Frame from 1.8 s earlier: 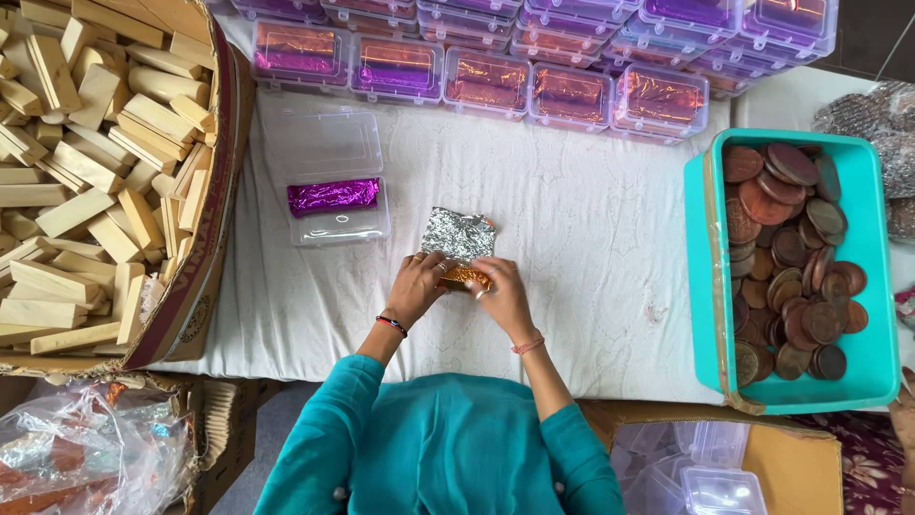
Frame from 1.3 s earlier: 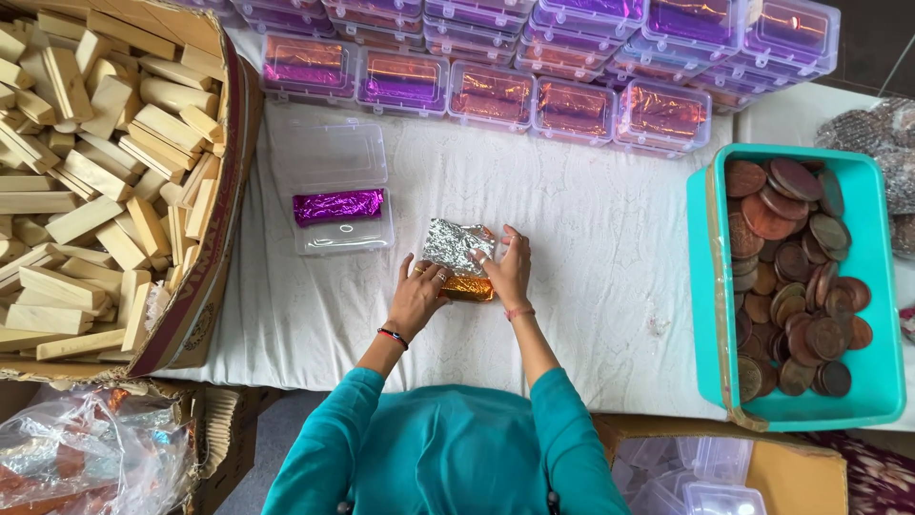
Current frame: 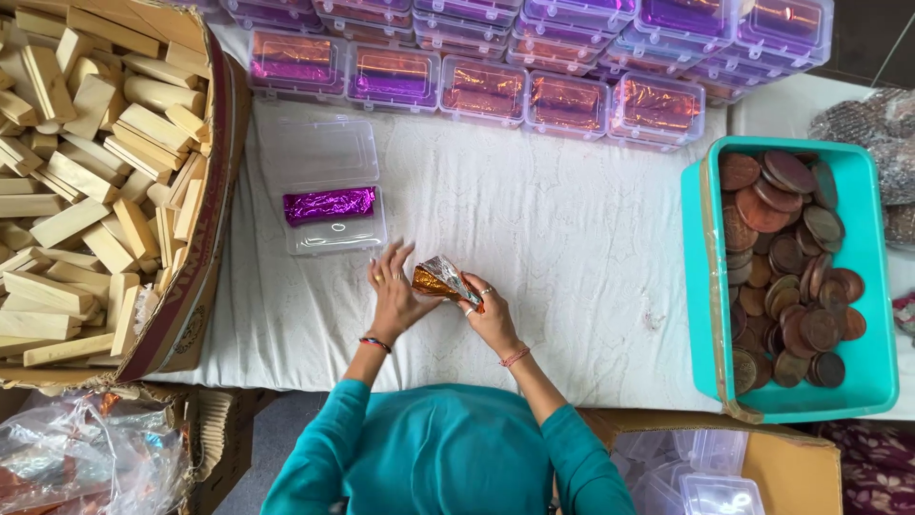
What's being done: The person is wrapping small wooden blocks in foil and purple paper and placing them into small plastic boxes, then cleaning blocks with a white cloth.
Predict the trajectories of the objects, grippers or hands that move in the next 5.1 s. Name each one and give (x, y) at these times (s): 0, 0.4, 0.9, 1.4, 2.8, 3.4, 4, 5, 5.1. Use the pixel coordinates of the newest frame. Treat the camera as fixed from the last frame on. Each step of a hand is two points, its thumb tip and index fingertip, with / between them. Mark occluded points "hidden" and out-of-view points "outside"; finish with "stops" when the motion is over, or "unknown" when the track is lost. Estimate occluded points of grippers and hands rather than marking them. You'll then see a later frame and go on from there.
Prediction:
left hand: (445, 300)/(411, 246) (440, 276)/(446, 254) (440, 285)/(446, 267) (436, 285)/(445, 280) (448, 302)/(449, 279) (449, 300)/(450, 281) (447, 299)/(449, 281) (441, 303)/(439, 271) (439, 302)/(432, 270)
right hand: (459, 301)/(465, 273) (462, 300)/(470, 272) (467, 299)/(473, 271) (464, 303)/(470, 284) (463, 301)/(465, 290) (465, 300)/(463, 286) (471, 295)/(469, 289) (465, 306)/(457, 291) (460, 304)/(453, 286)

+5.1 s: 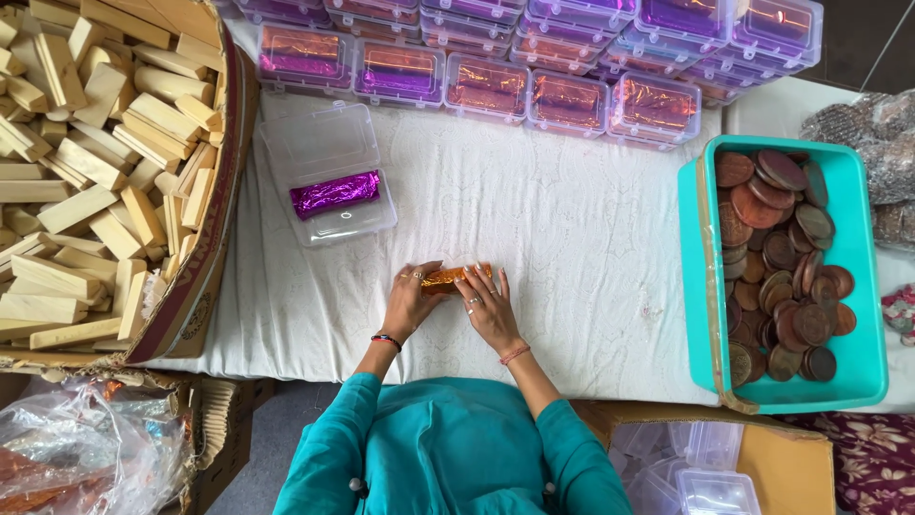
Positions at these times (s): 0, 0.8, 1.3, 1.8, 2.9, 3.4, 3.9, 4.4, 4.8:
orange foil-wrapped block: (455, 278) (351, 277) (280, 203) (274, 192) (322, 232) (382, 260) (420, 268) (502, 271) (607, 141)
purple foil-wrapped block: (335, 193) (335, 193) (335, 193) (335, 193) (345, 211) (396, 242) (421, 248) (498, 251) (607, 120)
clear plastic hinged box: (342, 206) (342, 206) (342, 206) (325, 196) (344, 225) (394, 251) (422, 261) (499, 265) (605, 130)
left hand: (444, 295)/(438, 263) (345, 266)/(349, 264) (281, 249)/(282, 238) (300, 228)/(283, 202) (302, 248)/(296, 232) (352, 267)/(349, 253) (387, 272)/(381, 264) (464, 301)/(447, 272) (419, 297)/(386, 257)
right hand: (464, 298)/(458, 279) (380, 297)/(375, 263) (333, 215)/(317, 187) (340, 217)/(333, 190) (371, 253)/(374, 223) (407, 292)/(419, 268) (451, 293)/(484, 269) (510, 294)/(504, 287) (609, 165)/(601, 163)

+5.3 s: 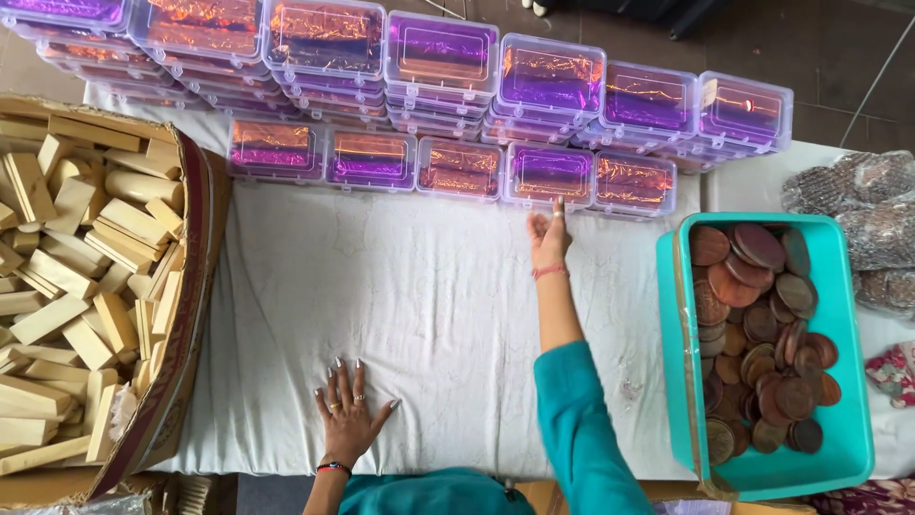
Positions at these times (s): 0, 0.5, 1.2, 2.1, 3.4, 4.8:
small white cloth: (125, 416) (125, 416) (125, 416) (167, 408) (390, 384) (380, 389)
left hand: (395, 403)/(356, 365) (366, 409)/(340, 376) outside/(247, 495) (171, 431)/(168, 418) (42, 319)/(8, 296) outside
right hand: (557, 203)/(547, 210) (459, 381)/(454, 378) (399, 383)/(393, 378) (337, 424)/(322, 412) (392, 364)/(394, 365) (389, 372)/(389, 370)

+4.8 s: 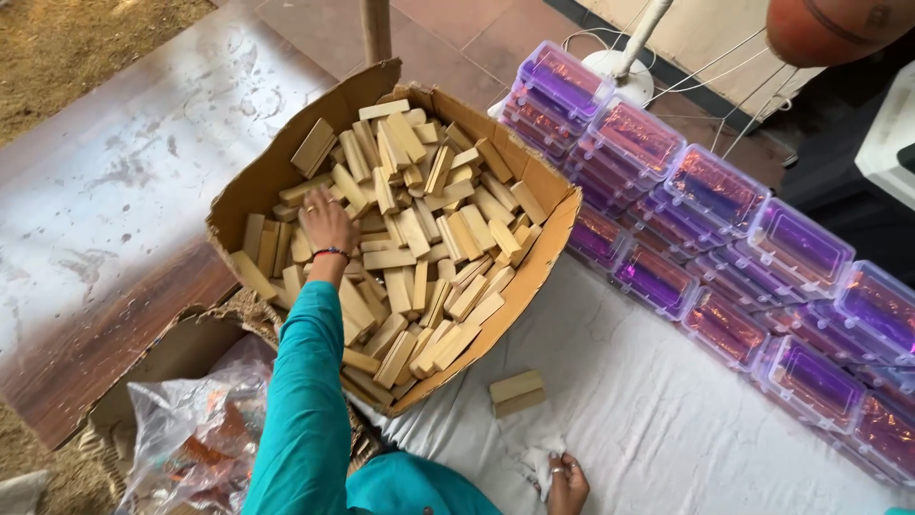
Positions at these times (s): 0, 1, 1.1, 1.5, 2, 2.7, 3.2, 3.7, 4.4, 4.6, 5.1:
small white cloth: (539, 461) (525, 446) (519, 440) outside outside (673, 492) (701, 487) (696, 485) outside outside outside
pale rounded wooden block: hidden (412, 281) (495, 365) (523, 384) (520, 394) stops
pale wooden block: hidden (399, 288) (475, 372) (516, 392) (517, 415) (642, 467) (648, 462) (667, 463) (694, 503) (693, 480) (680, 485)
left hand: (359, 221)/(325, 186) (410, 318)/(403, 273) (465, 408)/(468, 361) (518, 415)/(506, 375) (522, 442)/(520, 393) (618, 437)/(663, 439) (647, 463)/(664, 461) (671, 480)/(666, 445) outside/(687, 478) (687, 495)/(685, 452) (684, 508)/(681, 465)
right hand: (555, 452)/(553, 450) (539, 456)/(539, 452) (533, 454)/(533, 446) outside outside outside/(659, 502) outside/(692, 500) outside/(693, 497) outside/(744, 497) outside/(710, 506) outside

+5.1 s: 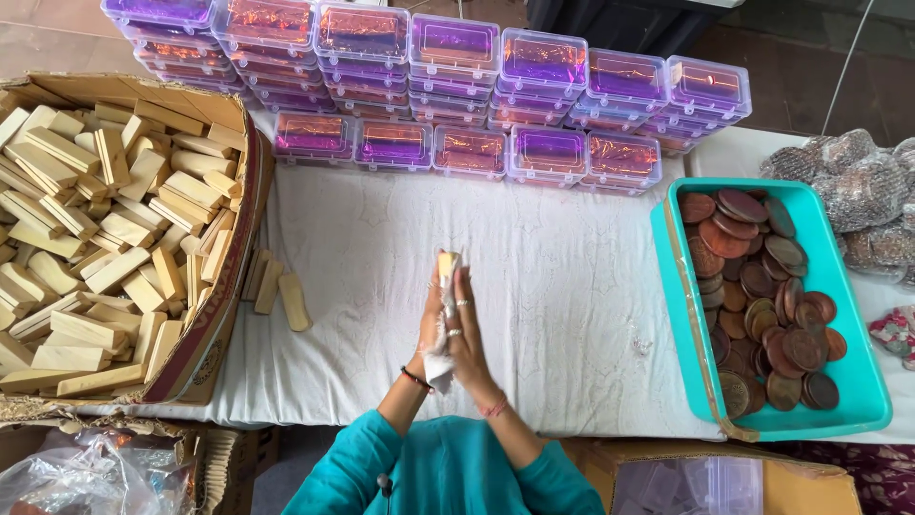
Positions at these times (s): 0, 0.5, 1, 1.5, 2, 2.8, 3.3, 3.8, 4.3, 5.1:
small white cloth: (443, 332) (435, 344) (445, 318) (456, 306) (467, 306) (432, 317) (445, 318) (470, 292) (465, 293) (458, 298)
pale wooden block: (446, 273) (435, 289) (442, 299) (453, 305) (459, 304) (423, 279) (443, 288) (471, 302) (472, 308) hidden
left hand: (452, 287)/(445, 259) (433, 302)/(446, 283) (438, 300)/(454, 287) (450, 298)/(465, 282) (457, 305)/(475, 292) (425, 282)/(418, 257) (442, 285)/(456, 269) (459, 306)/(465, 292) (473, 318)/(467, 293) (465, 308)/(464, 287)
right hand: (452, 311)/(466, 271) (452, 312)/(457, 271) (446, 306)/(431, 284) (465, 294)/(469, 253) (476, 280)/(481, 241) (440, 318)/(432, 293) (456, 313)/(466, 270) (488, 280)/(478, 276) (489, 271)/(482, 269) (476, 270)/(485, 238)

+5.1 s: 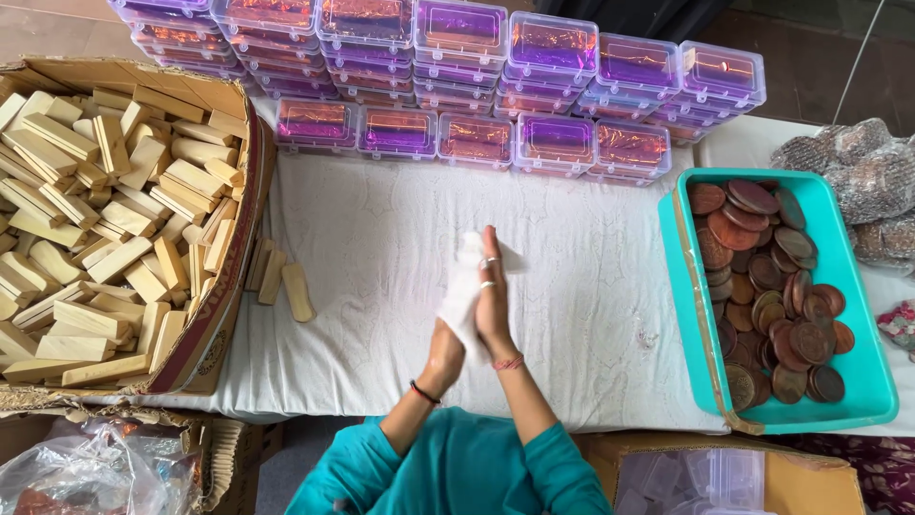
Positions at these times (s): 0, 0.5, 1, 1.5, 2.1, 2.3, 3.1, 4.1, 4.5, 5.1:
small white cloth: (463, 292) (461, 302) (456, 286) (431, 311) (432, 322) (485, 296) (510, 290) (508, 280) (484, 281) (472, 303)
pale wooden block: hidden hidden hidden (420, 271) (441, 274) (469, 286) (480, 291) (480, 293) (465, 293) (457, 256)
left hand: (470, 302)/(469, 280) (465, 305)/(467, 289) (431, 287)/(454, 283) (411, 262)/(399, 238) (454, 288)/(452, 267) (466, 299)/(462, 270) (475, 305)/(477, 317) (465, 298)/(470, 320) (460, 297)/(457, 320) (445, 268)/(441, 288)
right hand: (482, 264)/(491, 230) (483, 267)/(479, 247) (472, 285)/(469, 268) (442, 325)/(442, 288) (452, 312)/(459, 275) (485, 278)/(483, 261) (491, 268)/(486, 255) (481, 277)/(504, 257) (465, 284)/(488, 256) (457, 300)/(473, 271)

